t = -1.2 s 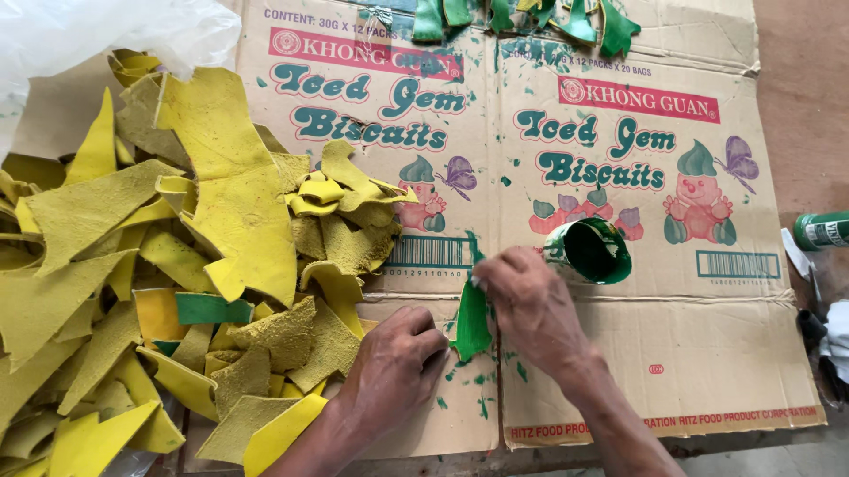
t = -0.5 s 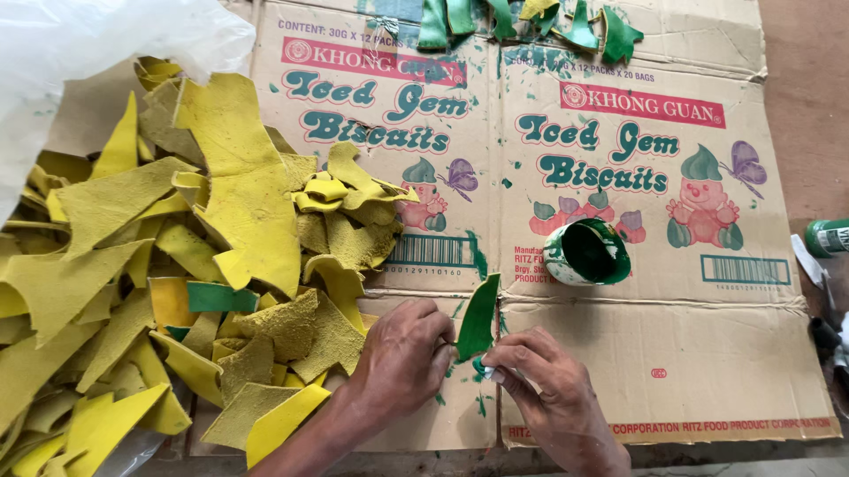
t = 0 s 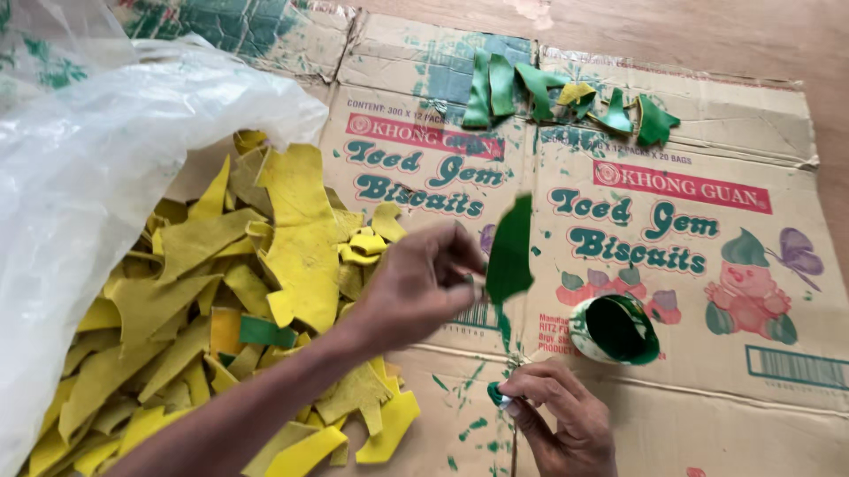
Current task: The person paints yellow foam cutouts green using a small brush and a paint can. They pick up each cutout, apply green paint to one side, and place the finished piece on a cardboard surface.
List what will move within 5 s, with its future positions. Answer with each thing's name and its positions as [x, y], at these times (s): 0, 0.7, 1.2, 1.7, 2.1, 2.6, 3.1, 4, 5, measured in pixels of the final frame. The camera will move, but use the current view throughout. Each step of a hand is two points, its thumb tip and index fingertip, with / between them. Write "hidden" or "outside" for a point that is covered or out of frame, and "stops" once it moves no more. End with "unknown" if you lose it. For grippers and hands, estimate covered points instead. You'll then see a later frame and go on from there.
green-painted leaf-shaped foam cutout: [509, 252] [461, 79] [452, 87] stops
small green-stained sponge brush: [500, 396] [486, 360] [491, 359] [516, 383] [522, 395] [554, 392] [592, 398] [520, 352] [520, 366]
narrow yellow foam strip: hidden hidden hidden hidden hidden [439, 235] [491, 345] [488, 354] [491, 347]
long branching yellow foam cutout: [387, 223] [387, 223] [387, 223] [387, 223] [422, 239] [415, 248] [456, 364] [449, 371] [454, 371]
left hand: [476, 292]/[475, 271] [439, 95]/[440, 83] [445, 167]/[443, 170] [406, 215]/[418, 205] [411, 220]/[410, 220] [414, 232]/[433, 221] [478, 319]/[494, 297] [478, 298]/[484, 293] [473, 341]/[492, 299]
right hand: [503, 403]/[506, 388] [493, 366]/[493, 346] [496, 366]/[500, 347] [517, 392]/[518, 375] [528, 407]/[530, 388] [559, 404]/[564, 385] [595, 413]/[602, 391] [530, 358]/[527, 348] [532, 370]/[526, 357]

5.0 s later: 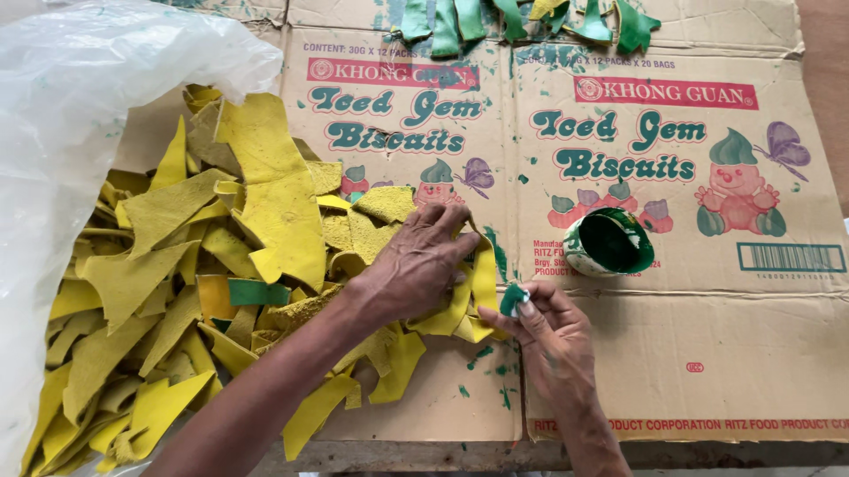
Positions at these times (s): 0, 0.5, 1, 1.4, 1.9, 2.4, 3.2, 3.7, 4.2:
small green-stained sponge brush: [513, 301] [511, 226] [501, 245] [500, 218] [498, 216] [494, 215] stops
long branching yellow foam cutout: [448, 314] [447, 313] [443, 314] [456, 298] [465, 291] [444, 319] [425, 336] [430, 340] [419, 362]
left hand: [464, 281]/[479, 237] [461, 273]/[467, 243] [457, 276]/[469, 231] [452, 290]/[436, 265] [451, 315]/[455, 303] [463, 318]/[452, 288] [398, 343]/[406, 342] [406, 326]/[420, 315] [469, 301]/[477, 262]
right hand: [526, 303]/[518, 291] [528, 232]/[527, 218] [517, 246]/[513, 233] [510, 223]/[510, 213] [510, 220]/[509, 210] [504, 219]/[504, 211] [498, 220]/[498, 213] [497, 221]/[494, 213] [501, 218]/[501, 210]

